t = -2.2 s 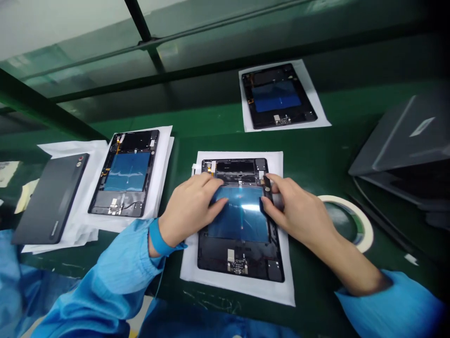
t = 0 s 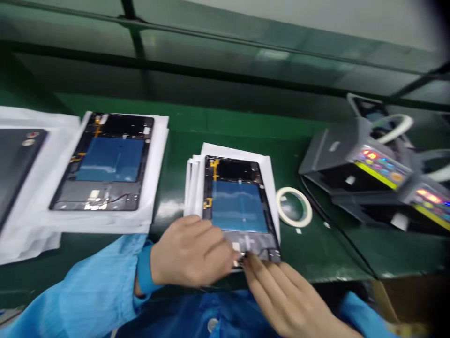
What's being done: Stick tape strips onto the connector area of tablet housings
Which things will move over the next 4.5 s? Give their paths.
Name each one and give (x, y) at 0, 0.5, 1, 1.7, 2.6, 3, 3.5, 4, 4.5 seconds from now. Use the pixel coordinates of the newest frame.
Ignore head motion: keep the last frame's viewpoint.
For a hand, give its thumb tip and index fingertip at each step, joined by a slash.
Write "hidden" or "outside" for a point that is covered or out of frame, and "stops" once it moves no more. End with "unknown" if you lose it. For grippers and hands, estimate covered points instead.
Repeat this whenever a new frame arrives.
black tablet housing on white sheet: (239, 208) (250, 212) (251, 210) (238, 210) (233, 205) (233, 205) (235, 207) (241, 215) (247, 214)
small white tape strip: (399, 222) (399, 222) (318, 195) (224, 165) (221, 169) (221, 169) (219, 170) hidden hidden
left hand: (235, 260)/(220, 264) (226, 230)/(220, 230) (230, 231)/(223, 232) (226, 199)/(220, 177) (224, 195)/(220, 176) (224, 195)/(220, 176) (223, 195)/(219, 179) (221, 195)/(220, 173) (219, 188)/(221, 172)
right hand: (261, 292)/(243, 274) (396, 229)/(411, 221) unknown

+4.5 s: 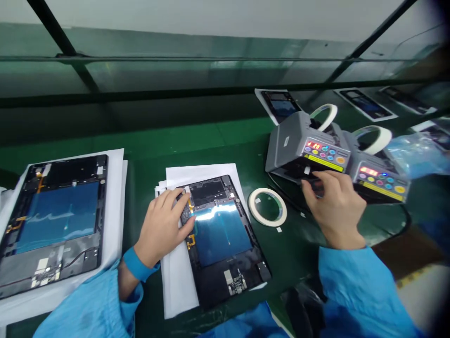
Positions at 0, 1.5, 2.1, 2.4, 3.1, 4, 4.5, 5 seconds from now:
black tablet housing on white sheet: (221, 237) (220, 246) stops
small white tape strip: (307, 171) (241, 202) (238, 206) (238, 205) (243, 198) (242, 200) stops
left hand: (190, 214)/(189, 196) (231, 202)/(223, 202) (226, 200)/(224, 203) (228, 199)/(223, 201) (234, 201)/(229, 204) stops
right hand: (304, 182)/(307, 173) (244, 202)/(233, 196) (242, 204)/(232, 196) (242, 203)/(233, 197) stops

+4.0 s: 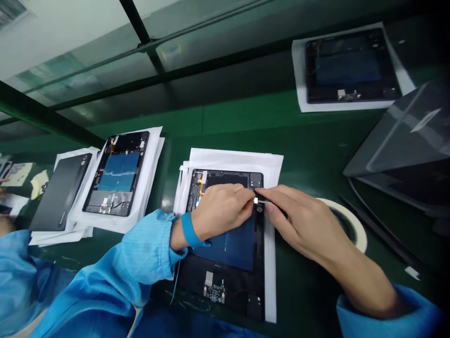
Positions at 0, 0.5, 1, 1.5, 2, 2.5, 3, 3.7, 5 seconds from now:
small white tape strip: (262, 202) (263, 204) (260, 205) (255, 212) (260, 203) (265, 195) (261, 192) (258, 189) (253, 197)
left hand: (251, 200)/(247, 202) (254, 199)/(250, 202) (254, 198)/(249, 202) (246, 193)/(245, 198) (247, 193)/(244, 200) (247, 194)/(244, 197) (246, 194)/(244, 197) (245, 193)/(244, 197) (194, 168)/(193, 165)
right hand: (268, 204)/(255, 193) (268, 202)/(254, 190) (265, 203)/(254, 191) (262, 209)/(256, 194) (257, 214)/(253, 198) (266, 200)/(262, 188) (261, 194)/(260, 186) (257, 193)/(256, 190) (252, 226)/(255, 211)

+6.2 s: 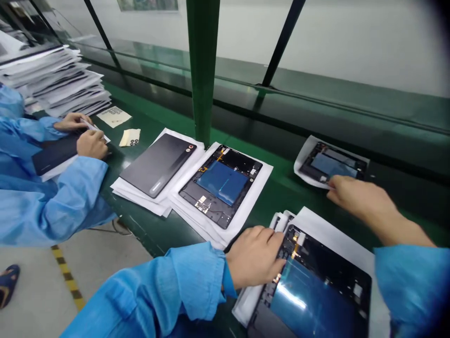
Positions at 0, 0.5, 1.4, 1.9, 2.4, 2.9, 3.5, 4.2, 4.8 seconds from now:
black tablet housing on white sheet: (333, 166) (346, 199) outside (347, 315) (333, 298) (331, 304) (333, 307) (334, 316) (326, 313)
small white tape strip: hidden hidden outside (337, 240) (320, 235) stops
left hand: (288, 265)/(283, 240) (285, 249)/(291, 236) (305, 253)/(310, 238) (309, 259)/(311, 243) (310, 259)/(313, 244) (309, 259)/(312, 245) (306, 250)/(317, 236) (313, 249)/(319, 237) (310, 248)/(319, 237)

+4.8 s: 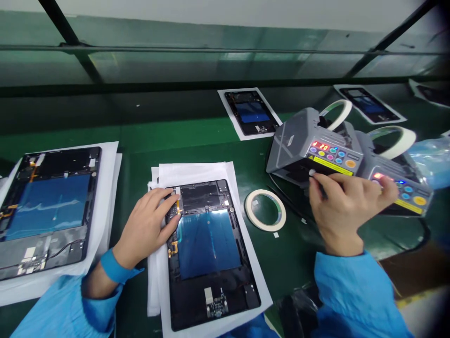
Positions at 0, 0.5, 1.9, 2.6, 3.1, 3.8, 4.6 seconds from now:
small white tape strip: (311, 173) (233, 199) (233, 208) (233, 216) (228, 197) (226, 196) hidden
left hand: (176, 213)/(178, 198) (206, 216)/(199, 208) (231, 201)/(227, 207) (223, 201)/(222, 207) (223, 200)/(221, 206) (223, 201)/(221, 206) (224, 204)/(221, 210)
right hand: (314, 184)/(314, 179) (243, 203)/(236, 198) (237, 208)/(230, 197) (236, 213)/(230, 203) (235, 204)/(231, 198) (232, 203)/(232, 200) (231, 222)/(226, 203)

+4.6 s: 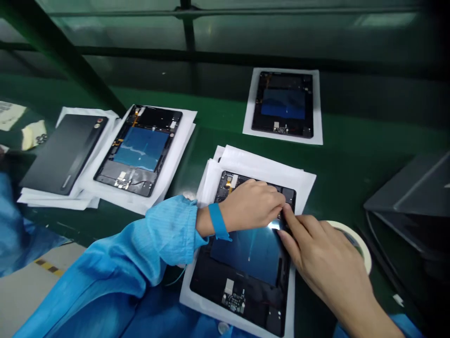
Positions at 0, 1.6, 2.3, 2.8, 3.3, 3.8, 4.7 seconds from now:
black tablet housing on white sheet: (283, 103) (248, 98) (243, 104) (248, 250) (254, 237) (254, 240) (229, 220)
small white tape strip: hidden hidden hidden outside outside outside (238, 173)
left hand: (282, 207)/(274, 211) (219, 200)/(219, 206) (216, 195)/(215, 202) (220, 184)/(218, 177) (220, 183)/(217, 179) (217, 180)/(216, 166) (231, 205)/(234, 186)
right hand: (281, 228)/(284, 207) (253, 135)/(254, 128) (267, 136)/(270, 140) outside/(251, 317) outside outside (244, 179)/(242, 175)

